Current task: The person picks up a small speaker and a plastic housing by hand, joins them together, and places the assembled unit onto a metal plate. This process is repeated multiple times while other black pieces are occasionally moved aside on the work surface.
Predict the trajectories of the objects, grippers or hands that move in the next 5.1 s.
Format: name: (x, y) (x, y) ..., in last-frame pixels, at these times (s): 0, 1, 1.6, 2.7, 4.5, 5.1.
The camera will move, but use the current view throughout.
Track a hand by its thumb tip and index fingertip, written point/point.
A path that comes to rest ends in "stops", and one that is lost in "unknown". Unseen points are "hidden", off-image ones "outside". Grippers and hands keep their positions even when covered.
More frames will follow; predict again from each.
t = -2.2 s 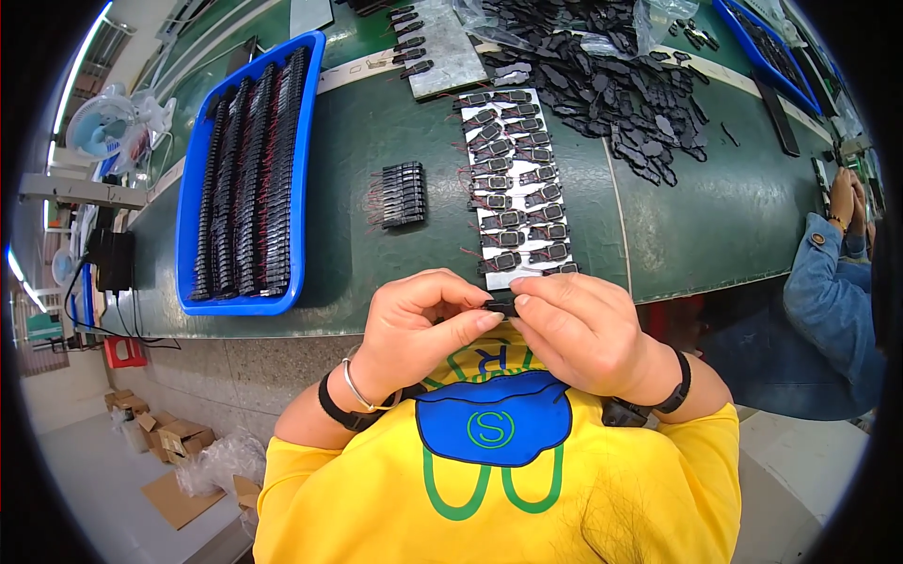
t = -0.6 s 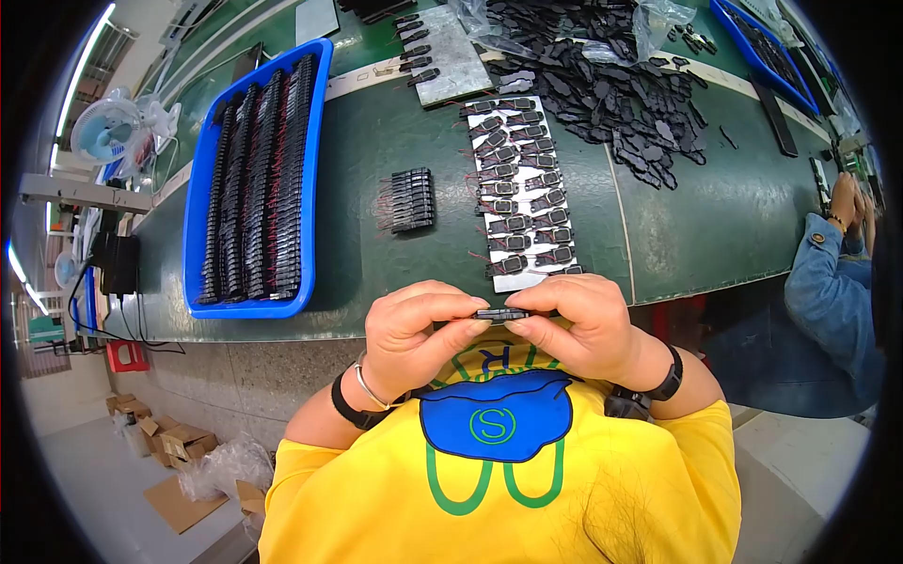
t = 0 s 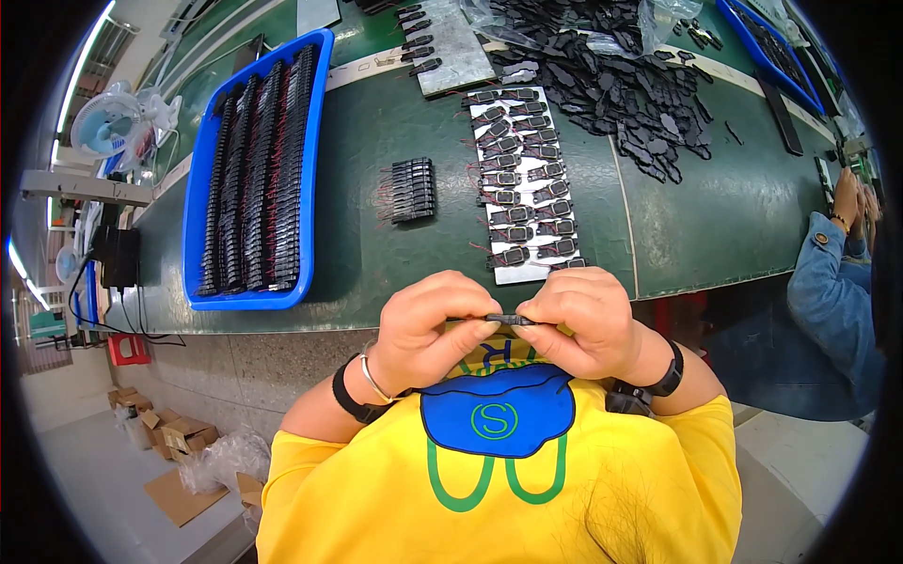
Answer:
black speaker unit with cover: (508, 319) (512, 314) (502, 315) (418, 227) (411, 222) (411, 222)
small black speaker with red wires: (509, 257) (509, 257) (509, 257) (509, 257) (508, 291) (499, 287)
left hand: (495, 331)/(494, 310) (499, 329)/(500, 311) (463, 329)/(460, 305) (409, 241)/(406, 230) (485, 303)/(494, 292) (473, 294)/(478, 282)
right hand: (522, 329)/(529, 318) (517, 326)/(518, 302) (522, 326)/(524, 310) (545, 273)/(546, 260) (516, 303)/(512, 278) (523, 305)/(517, 288)

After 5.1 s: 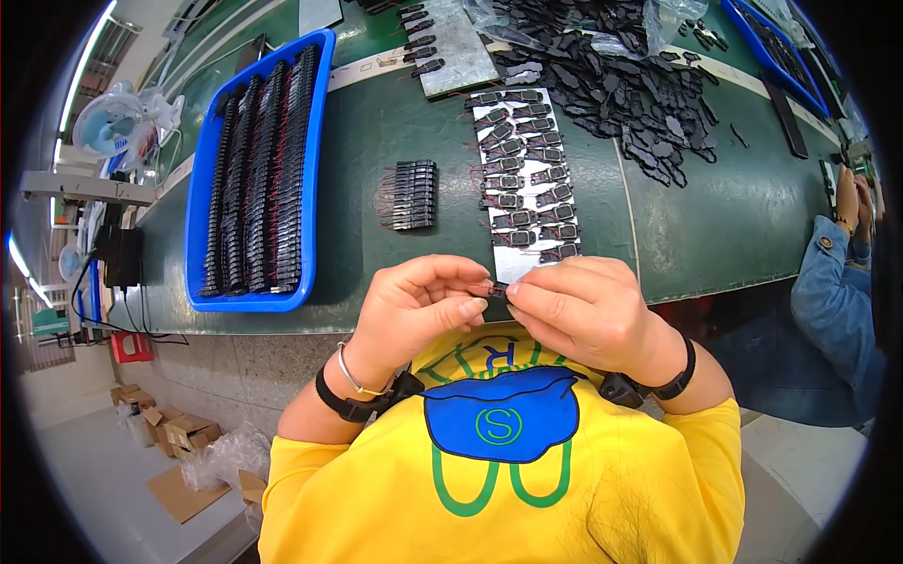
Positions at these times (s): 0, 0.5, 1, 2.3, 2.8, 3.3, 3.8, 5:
small black speaker with red wires: (502, 290) (503, 286) (496, 307) (491, 314) (498, 300) (512, 280) stops
flat black plastic housing cover: hidden hidden hidden (620, 253) (624, 250) (540, 294) (512, 281) (513, 283)
bunch of flat black plastic covers: (648, 144) (648, 144) (650, 136) (628, 189) stops
left hand: (475, 297)/(481, 285) (482, 280)/(490, 276) (464, 290)/(473, 289) (460, 299)/(468, 296) (462, 285)/(473, 283) (483, 271)/(492, 272) (483, 265)/(494, 267) (479, 273)/(494, 273)
right hand: (526, 309)/(520, 292) (529, 302)/(526, 286) (645, 134)/(643, 105) (632, 261)/(625, 247) (633, 259)/(636, 239) (547, 301)/(545, 280) (532, 295)/(533, 283) (529, 293)/(529, 271)

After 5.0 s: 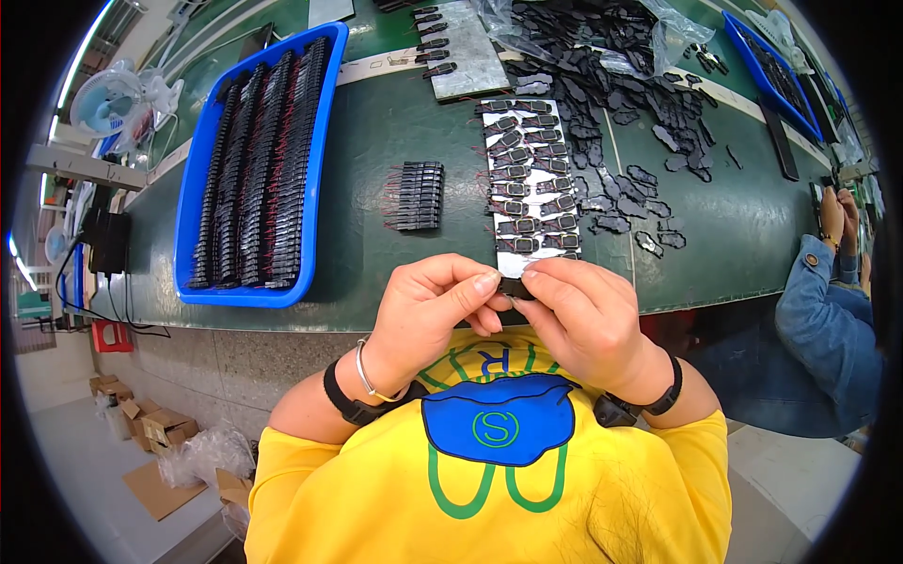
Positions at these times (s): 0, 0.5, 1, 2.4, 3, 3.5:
small black speaker with red wires: (511, 286) (507, 296) (511, 314) (517, 318) (511, 320) (505, 317)
flat black plastic housing cover: (515, 289) (509, 294) (513, 312) (518, 316) (513, 319) (506, 315)
left hand: (482, 278)/(495, 279) (490, 310)/(492, 290) (489, 323)/(491, 303) (497, 326)/(499, 305) (489, 328)/(495, 311) (480, 327)/(488, 310)
right hand: (529, 300)/(533, 278) (528, 302)/(529, 283) (521, 327)/(527, 305) (521, 328)/(521, 311) (519, 331)/(528, 316) (505, 337)/(513, 310)

